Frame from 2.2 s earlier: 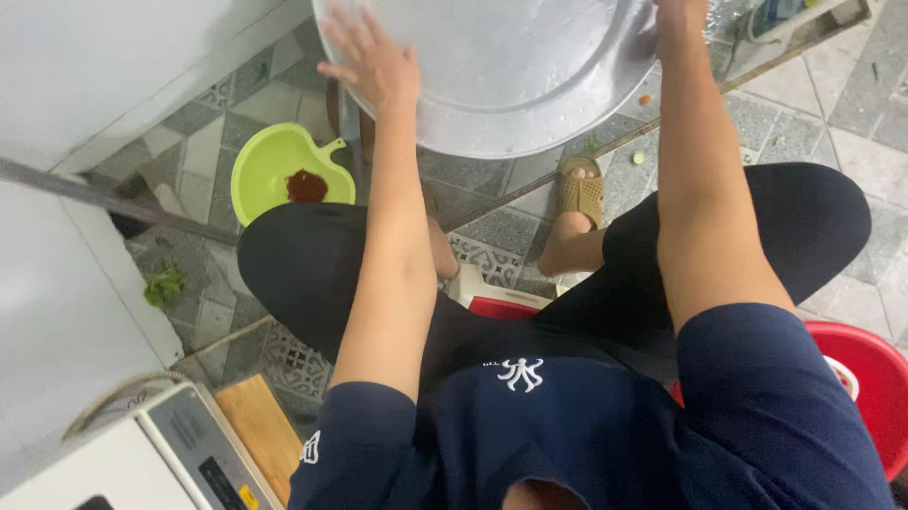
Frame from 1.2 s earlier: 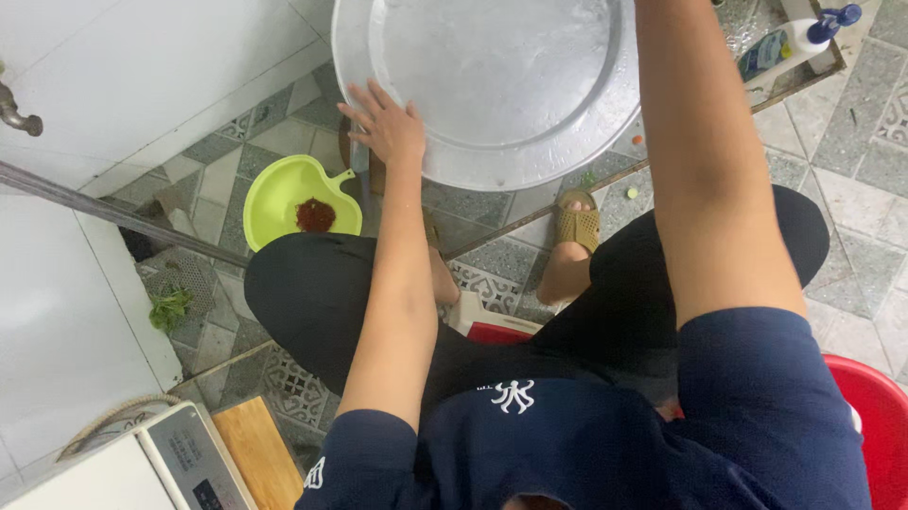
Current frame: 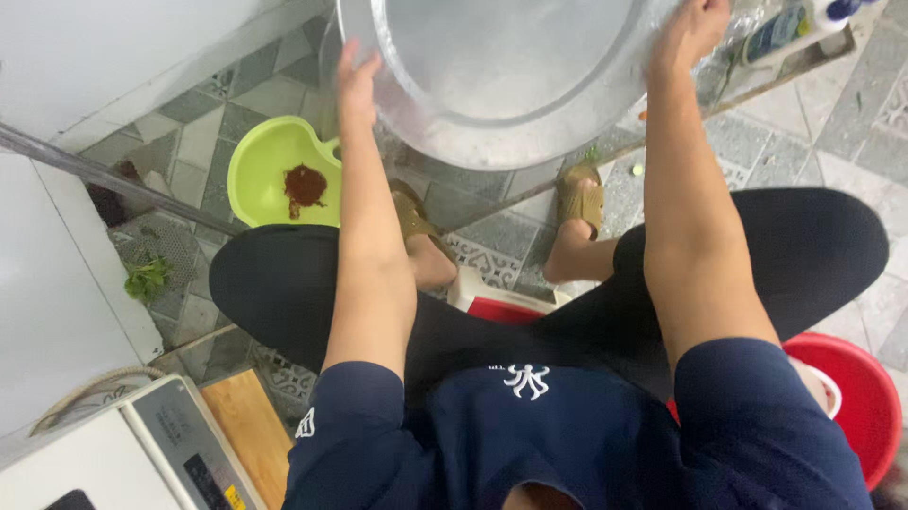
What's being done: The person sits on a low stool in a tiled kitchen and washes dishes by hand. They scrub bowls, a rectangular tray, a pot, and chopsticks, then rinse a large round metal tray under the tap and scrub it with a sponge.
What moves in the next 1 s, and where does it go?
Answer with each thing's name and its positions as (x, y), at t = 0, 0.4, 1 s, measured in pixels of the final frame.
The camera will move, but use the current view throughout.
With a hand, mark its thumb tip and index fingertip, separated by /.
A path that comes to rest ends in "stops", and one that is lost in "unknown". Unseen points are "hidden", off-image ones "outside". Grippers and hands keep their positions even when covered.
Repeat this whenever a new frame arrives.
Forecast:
large round metal tray: (504, 31) (487, 31) outside
left hand: (390, 36)/(355, 10) (332, 0)/outside (323, 4)/outside

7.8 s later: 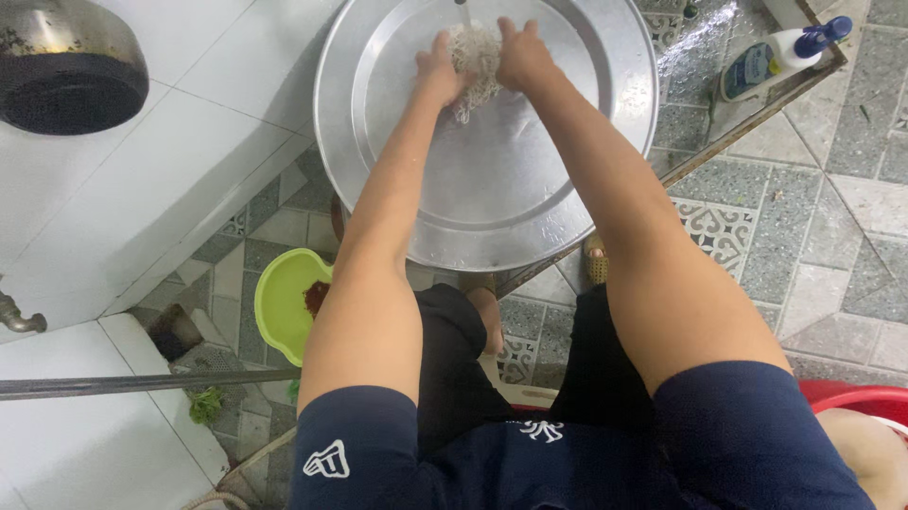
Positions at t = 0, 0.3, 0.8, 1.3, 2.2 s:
whitish mesh dish scrubber: (477, 65) (470, 70) (476, 68) (492, 87) (479, 52)
left hand: (483, 66)/(444, 15) (462, 37)/(467, 15) (481, 56)/outside (501, 46)/(488, 44) (489, 45)/(455, 3)
right hand: (486, 74)/outside (449, 66)/(477, 53) (480, 51)/(470, 28) unknown

